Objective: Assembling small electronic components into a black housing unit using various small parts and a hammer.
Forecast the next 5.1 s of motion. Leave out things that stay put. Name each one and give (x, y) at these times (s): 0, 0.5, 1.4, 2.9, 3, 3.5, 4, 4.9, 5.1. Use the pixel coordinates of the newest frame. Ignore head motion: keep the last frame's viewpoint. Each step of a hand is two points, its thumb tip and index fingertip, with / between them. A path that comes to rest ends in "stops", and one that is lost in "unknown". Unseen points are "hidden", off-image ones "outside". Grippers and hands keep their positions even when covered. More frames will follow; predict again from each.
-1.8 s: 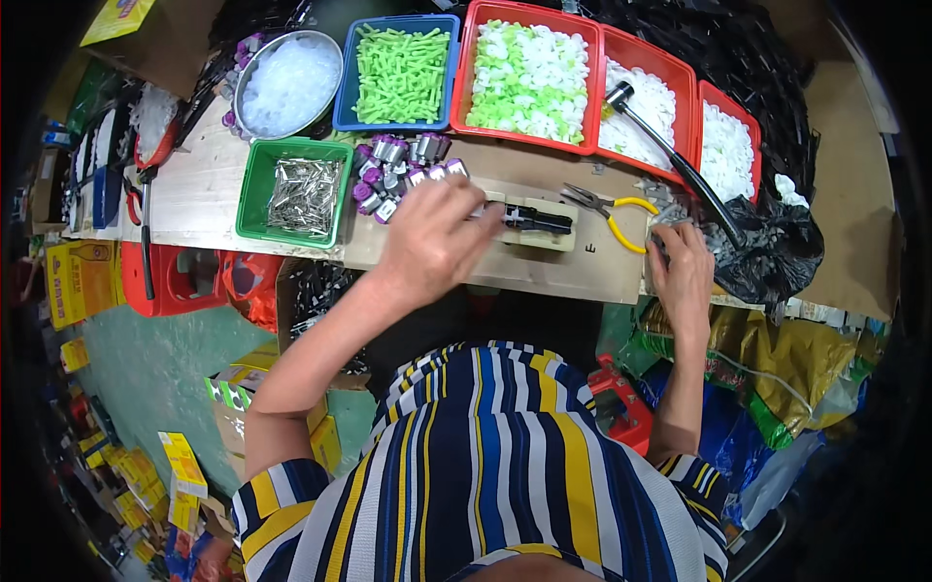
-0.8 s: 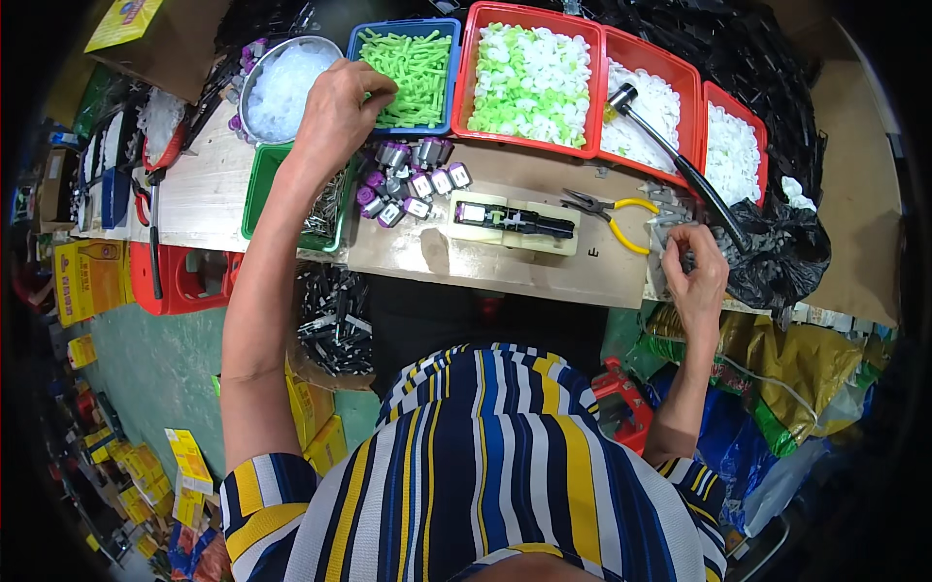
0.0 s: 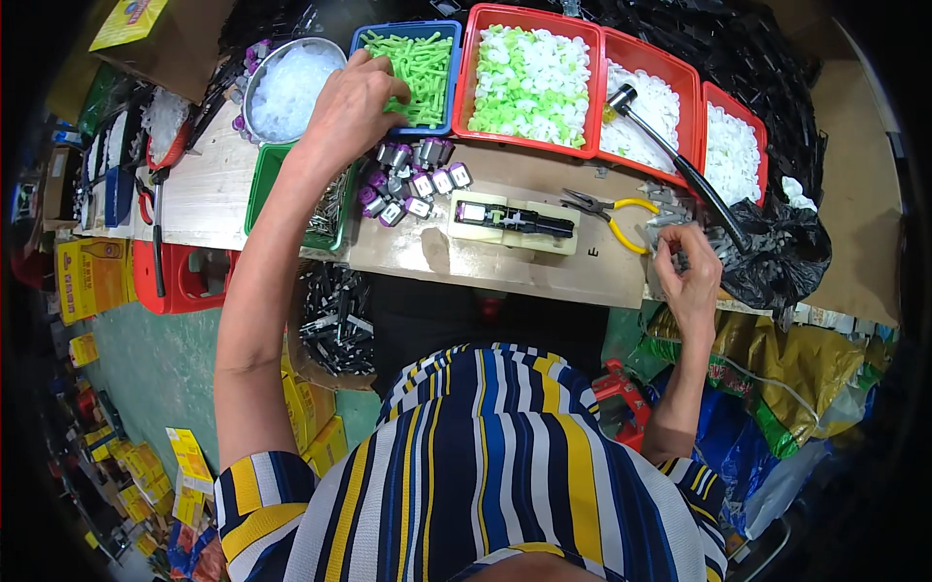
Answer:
small green plastic rod: hidden hidden (295, 109) (486, 218) (489, 221) (502, 228) (506, 237) (523, 221) (523, 220)
small grey plastic lever: hidden hidden hidden (506, 225) (514, 226) (524, 233) (534, 239) (550, 224) (550, 224)
left hand: (396, 113)/(398, 95) (382, 86)/(385, 77) (290, 110)/(295, 97) (487, 212)/(486, 201) (488, 215)/(487, 203) (498, 218)/(499, 206) (482, 236)/(498, 215) (502, 252)/(511, 228) (500, 252)/(511, 228)
right hand: (667, 244)/(670, 236) (663, 242)/(665, 234) (660, 237)/(663, 228) (522, 250)/(525, 220) (527, 249)/(531, 209) (532, 259)/(539, 228) (538, 266)/(545, 231) (564, 246)/(569, 217) (564, 251)/(569, 220)

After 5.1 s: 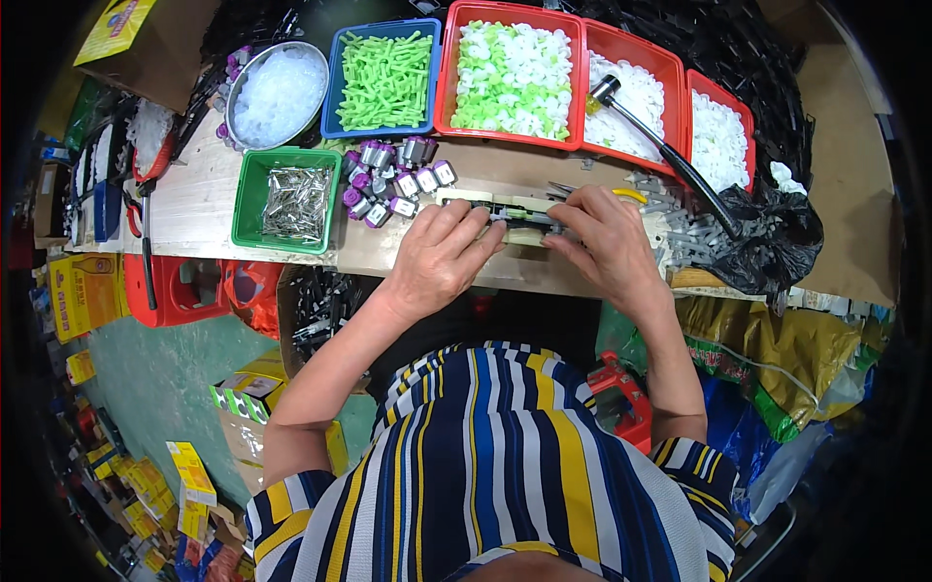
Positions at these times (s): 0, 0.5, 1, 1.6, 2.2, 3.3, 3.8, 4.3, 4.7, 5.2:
left hand: (489, 249)/(499, 224) (492, 248)/(498, 225) (492, 249)/(499, 224) (492, 248)/(498, 225) (492, 248)/(500, 224) (489, 245)/(500, 224) (484, 245)/(495, 229) (489, 241)/(494, 223) (480, 241)/(490, 224) (498, 169)/(491, 135)
right hand: (554, 245)/(557, 214) (544, 242)/(548, 211) (542, 243)/(548, 213) (539, 240)/(545, 210) (539, 243)/(547, 210) (556, 235)/(556, 218) (642, 146)/(645, 127) (643, 27)/(645, 17) (685, 6)/(690, 12) (492, 155)/(508, 139)

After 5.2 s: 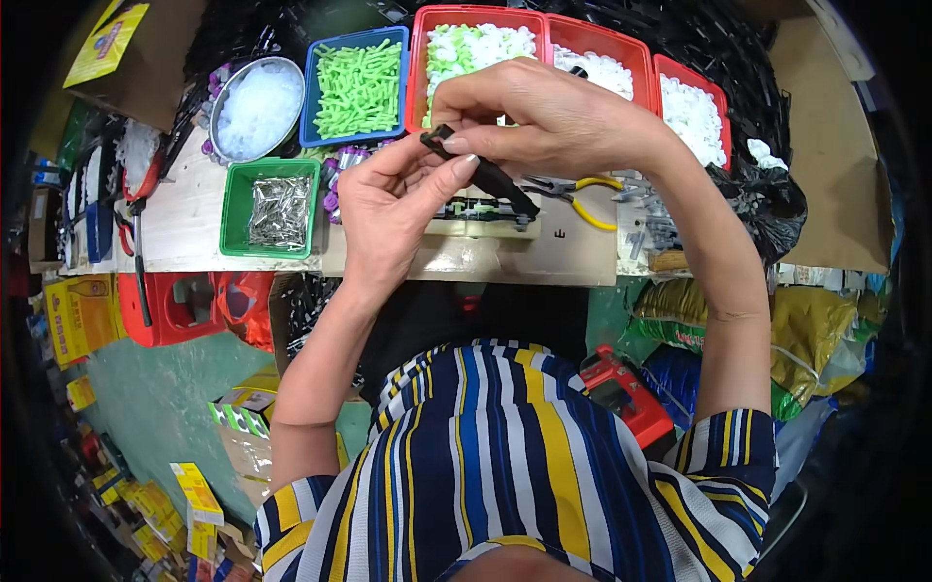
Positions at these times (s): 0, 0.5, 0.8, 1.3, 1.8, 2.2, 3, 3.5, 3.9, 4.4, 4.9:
black-handled mallet hammer: (580, 74) (580, 74) (580, 74) (580, 74) (580, 74) (580, 74) (633, 131) (615, 212) (588, 244) (577, 239) (543, 218)
black housing cover: (481, 172) (468, 165) (478, 207) (470, 209) (468, 208) (481, 209) (490, 210) (490, 208) (487, 209) (478, 205) (477, 206)
left hand: (464, 164)/(457, 133) (433, 161)/(441, 156) (379, 200)/(367, 174) (384, 222)/(377, 198) (439, 231)/(439, 208) (481, 239)/(481, 212) (483, 241)/(480, 212) (482, 237)/(482, 208) (484, 239)/(484, 210) (485, 243)/(487, 209) (485, 248)/(485, 208)
right hand: (457, 151)/(473, 135) (489, 195)/(476, 148) (510, 226)/(500, 192) (495, 227)/(484, 199) (493, 222)/(482, 195) (489, 224)/(477, 194) (629, 132)/(634, 118) (612, 219)/(617, 206) (582, 251)/(577, 215) (575, 245)/(570, 208) (548, 227)/(527, 194)

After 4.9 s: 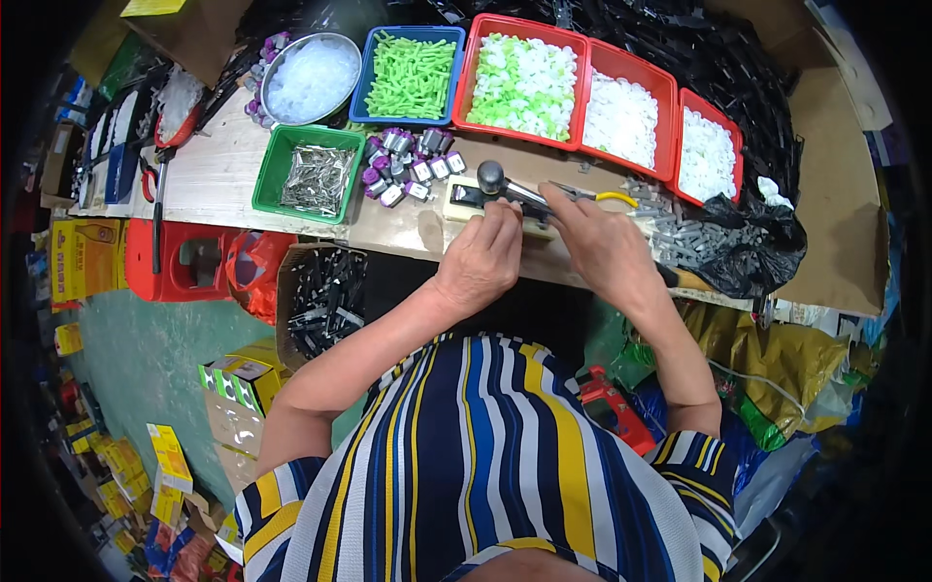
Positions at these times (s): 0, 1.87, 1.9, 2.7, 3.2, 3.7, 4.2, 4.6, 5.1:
black-handled mallet hammer: (565, 215) (613, 257) (612, 258) (660, 162) stops
yellow-handled pliers: (597, 198) (597, 198) (597, 198) (592, 199) (596, 207) (597, 211) (592, 238) (577, 254) (573, 274)
black housing half with motor and gears: (505, 205) (505, 205) (505, 205) (513, 178) (483, 159) (530, 209) (505, 214) (513, 225) (503, 254)
black housing cover: (504, 199) (507, 196) (508, 199) (517, 173) (487, 154) (533, 203) (508, 208) (517, 221) (505, 250)
left hand: (505, 239)/(511, 201) (484, 225)/(489, 199) (485, 226)/(490, 200) (508, 183)/(512, 163) (491, 164)/(504, 149) (554, 224)/(564, 206) (528, 223)/(529, 202) (536, 233)/(530, 210) (521, 256)/(512, 272)
right hand: (566, 227)/(551, 195) (616, 256)/(619, 226) (611, 261)/(610, 232) (607, 223)/(613, 204) (607, 219)/(609, 210) (588, 253)/(586, 249) (587, 264)/(567, 220) (580, 277)/(576, 257) (582, 292)/(588, 283)

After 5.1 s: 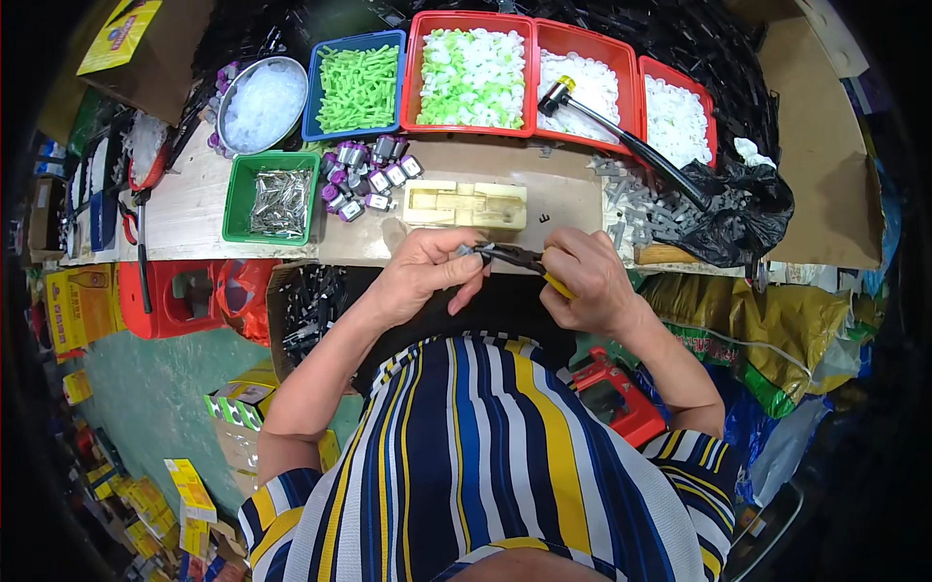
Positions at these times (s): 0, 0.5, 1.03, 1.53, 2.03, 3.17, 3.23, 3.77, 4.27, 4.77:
yellow-handled pliers: (542, 266) (522, 261) (516, 270) (511, 296) (529, 236) (571, 206) stops
black housing half with motor and gears: (466, 255) (451, 259) (438, 265) (447, 298) (345, 331) hidden hidden hidden hidden hidden
black housing cover: (467, 250) (453, 255) (438, 260) (447, 294) (346, 328) hidden hidden hidden hidden hidden
left hand: (483, 255)/(479, 272) (450, 267)/(479, 267) (465, 275)/(465, 250) (442, 302)/(466, 317) (364, 335)/(366, 333) (398, 326)/(411, 299) (404, 327)/(416, 300) (446, 322)/(456, 292) (406, 213)/(374, 169) (397, 207)/(354, 160)
right hand: (558, 282)/(561, 273) (545, 291)/(544, 276) (534, 288)/(531, 275) (537, 305)/(536, 298) (541, 261)/(538, 248) unknown

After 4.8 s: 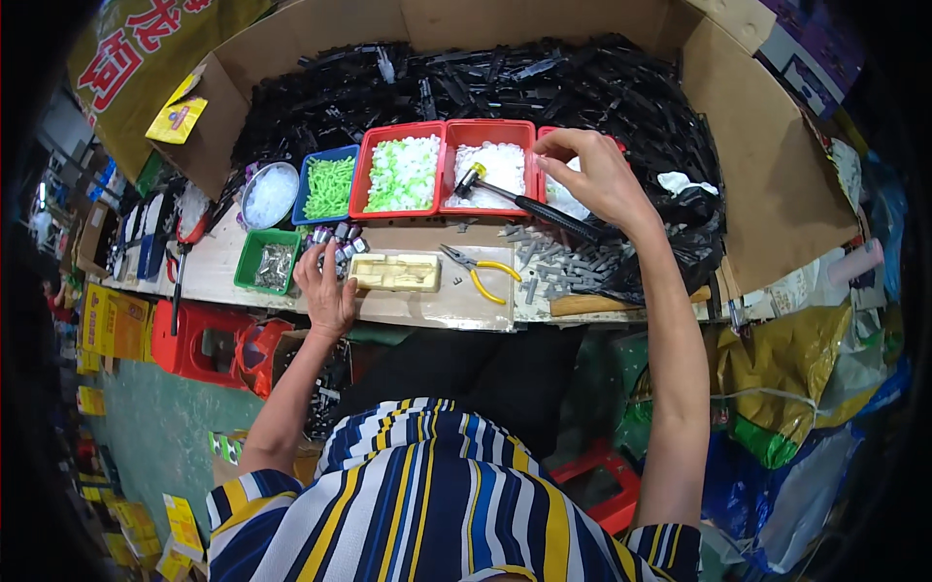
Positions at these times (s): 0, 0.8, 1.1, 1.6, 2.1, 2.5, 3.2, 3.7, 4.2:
empty black housing half: hidden hidden hidden (322, 187) (304, 247) (327, 250) (355, 249) (332, 251) (332, 251)
left hand: (355, 277)/(328, 240) (383, 302)/(352, 260) (397, 299)/(362, 261) (355, 269)/(346, 242) (360, 267)/(378, 262) (354, 266)/(355, 254) (395, 307)/(392, 277) (372, 291)/(357, 252) (358, 277)/(341, 244)
right hand: (542, 161)/(543, 152) (411, 104)/(416, 89) (406, 89)/(410, 79) (412, 223)/(405, 211) (396, 283)/(379, 252) (425, 290)/(410, 268) (422, 284)/(412, 267) (372, 252)/(380, 240) (363, 252)/(362, 236)

